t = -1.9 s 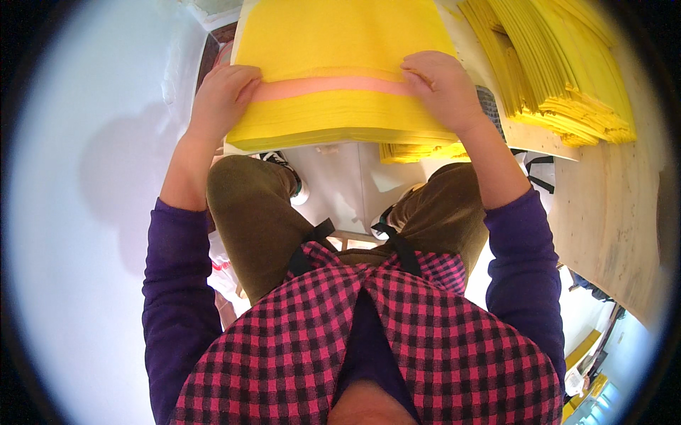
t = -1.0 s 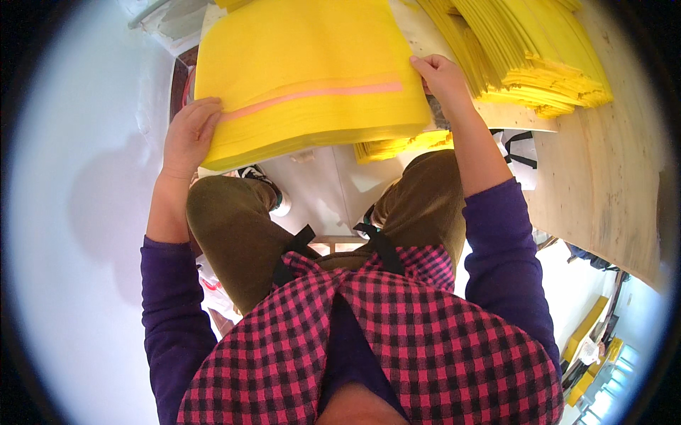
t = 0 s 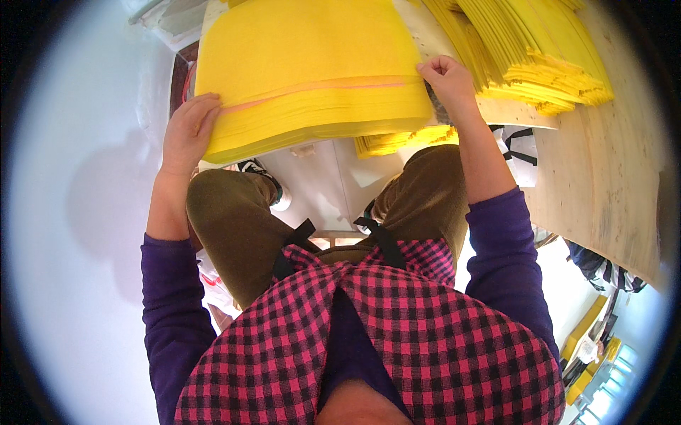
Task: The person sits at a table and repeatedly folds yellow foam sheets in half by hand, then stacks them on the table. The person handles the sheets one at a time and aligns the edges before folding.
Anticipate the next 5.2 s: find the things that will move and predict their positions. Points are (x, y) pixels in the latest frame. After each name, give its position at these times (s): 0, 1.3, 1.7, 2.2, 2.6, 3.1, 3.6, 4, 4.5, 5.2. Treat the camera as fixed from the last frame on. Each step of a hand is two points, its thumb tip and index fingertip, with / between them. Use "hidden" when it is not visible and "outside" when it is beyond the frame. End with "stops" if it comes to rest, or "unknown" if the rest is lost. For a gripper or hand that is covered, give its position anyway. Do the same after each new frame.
bundle of yellow foam sheets: (305, 42) (303, 47) (302, 47) (302, 49) (303, 53) (305, 55) (295, 55) (297, 55) stops
left hand: (214, 109)/(216, 101) (211, 109)/(213, 101) (212, 109)/(214, 101) (212, 112)/(214, 103) (213, 117)/(214, 107) (214, 122)/(217, 110) (197, 129)/(200, 110) (200, 117)/(195, 105) (205, 113)/(199, 107) (201, 122)/(197, 109)
right hand: (419, 66)/(426, 71) (408, 81)/(410, 72) (399, 79)/(401, 73) (402, 79)/(407, 75) (404, 84)/(408, 78) (409, 87)/(409, 76) (408, 97)/(407, 81) (427, 78)/(426, 64) (438, 88)/(439, 75) (429, 89)/(430, 78)

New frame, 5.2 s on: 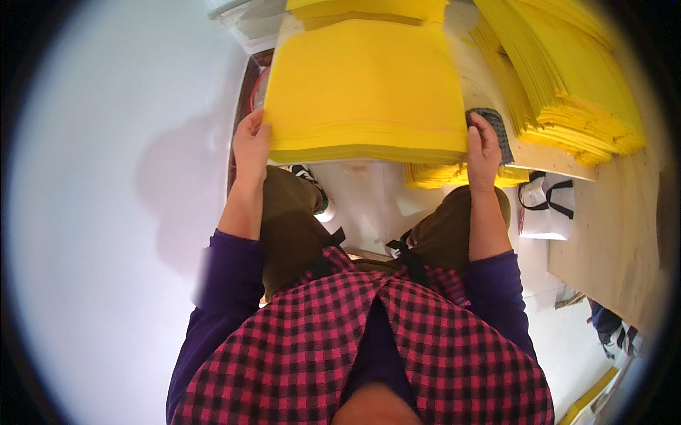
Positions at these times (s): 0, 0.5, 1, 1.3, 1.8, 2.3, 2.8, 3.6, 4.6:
left hand: (267, 123)/(265, 110) (267, 121)/(267, 110) (289, 110)/(289, 90) (310, 105)/(311, 84) (364, 104)/(374, 83) (378, 115)/(386, 95) (382, 118)/(386, 97) (385, 109)/(391, 88) (395, 115)/(400, 97)
right hand: (472, 127)/(474, 117) (465, 128)/(472, 109) (476, 124)/(474, 111) (482, 126)/(476, 111) (487, 126)/(478, 114) (495, 127)/(489, 119) (492, 128)/(485, 118) (479, 132)/(487, 118) (454, 141)/(457, 114)

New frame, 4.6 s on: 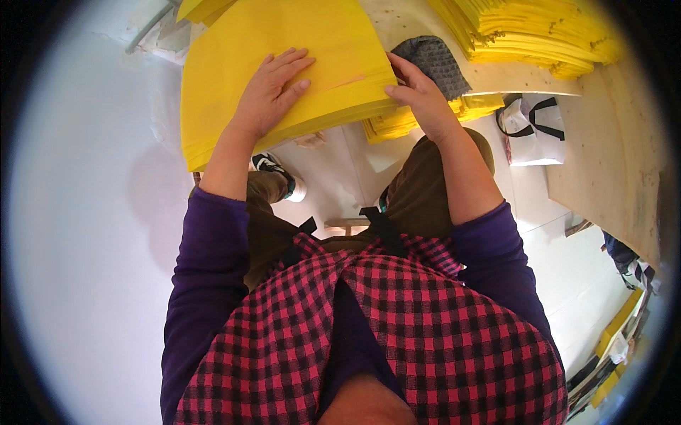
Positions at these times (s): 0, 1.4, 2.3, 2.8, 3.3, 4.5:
right hand: (385, 86)/(385, 55) (382, 74)/(396, 42) (355, 24)/(358, 17) (428, 73)/(441, 72) (399, 80)/(395, 67) (377, 52)/(380, 53)

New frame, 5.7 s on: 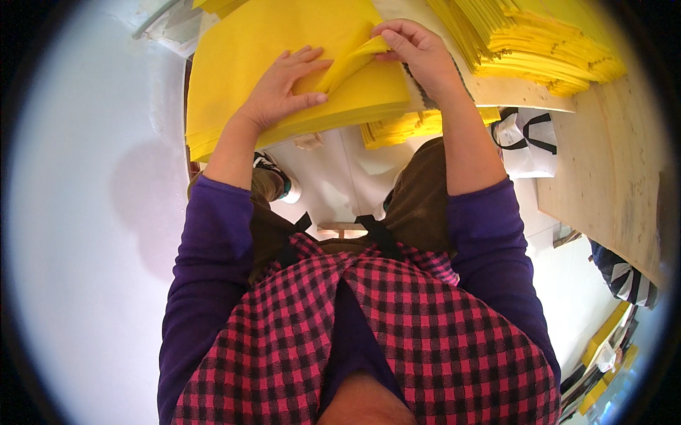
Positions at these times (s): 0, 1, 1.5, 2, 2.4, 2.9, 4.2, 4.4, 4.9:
bundle of yellow foam sheets: (289, 47) (288, 50) (287, 46) (284, 45) (273, 52) (265, 42) (277, 44) stops
left hand: (326, 99)/(327, 62) (319, 81)/(330, 59) (305, 86)/(311, 54) (211, 131)/(221, 98) (201, 126)/(198, 107) (191, 110)/(193, 97) (191, 100)/(201, 99) (194, 99)/(204, 100) (195, 104)/(201, 112)
right hand: (382, 32)/(373, 31) (393, 57)/(370, 34) (381, 65)/(369, 51) (379, 58)/(371, 48) (385, 63)/(375, 54) (394, 52)/(387, 41) (389, 30)/(388, 32) (388, 31)/(389, 34) (390, 39)/(399, 32)

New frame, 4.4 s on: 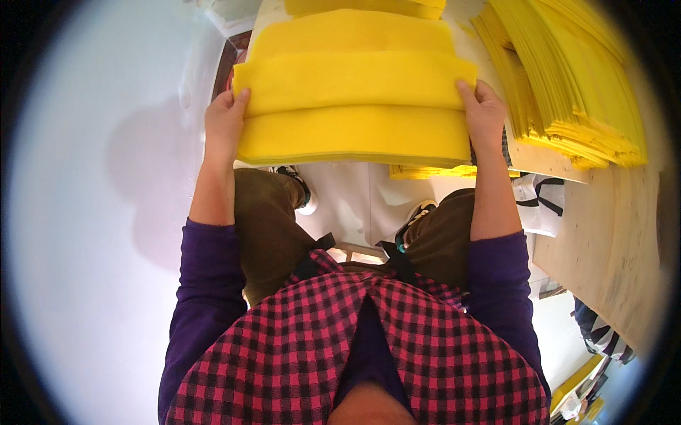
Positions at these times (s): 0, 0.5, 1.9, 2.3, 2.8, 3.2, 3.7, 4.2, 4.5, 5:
left hand: (245, 89)/(253, 92) (243, 94)/(247, 103) (256, 93)/(250, 106) (258, 93)/(252, 106) (258, 96)/(257, 106) (297, 82)/(295, 61) (360, 91)/(344, 61) unknown
right hand: (459, 82)/(457, 83) (457, 88)/(465, 83) (449, 70)/(459, 54) (281, 90)/(300, 58) (413, 86)/(443, 63) (412, 86)/(444, 64) unknown

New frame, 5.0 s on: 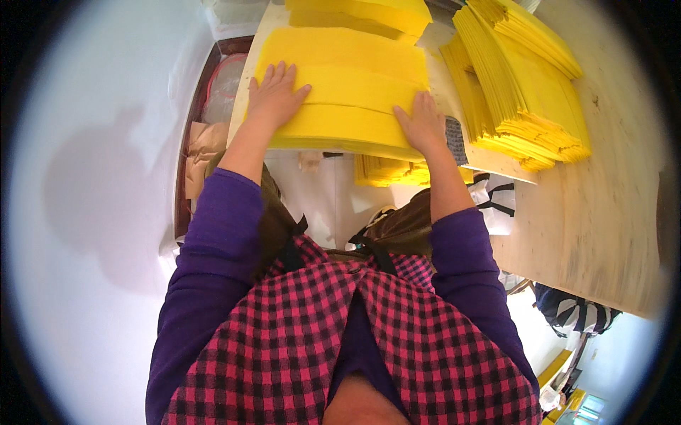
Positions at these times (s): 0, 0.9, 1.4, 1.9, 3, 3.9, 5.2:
bundle of yellow foam sheets: (343, 68) (343, 68) (345, 68) (343, 75) (344, 71) (346, 84) (339, 85)
left hand: (303, 86)/(290, 62) (254, 88)/(264, 91) (248, 64)/(257, 69) (271, 41)/(272, 39) (271, 38)/(272, 31) (264, 69)/(268, 64) (269, 73)/(272, 66)
right hand: (397, 108)/(421, 93) (445, 108)/(431, 107) (436, 91)/(430, 94) (423, 70)/(423, 72) (422, 70)/(421, 66) (429, 78)/(428, 79) (342, 80)/(356, 58)

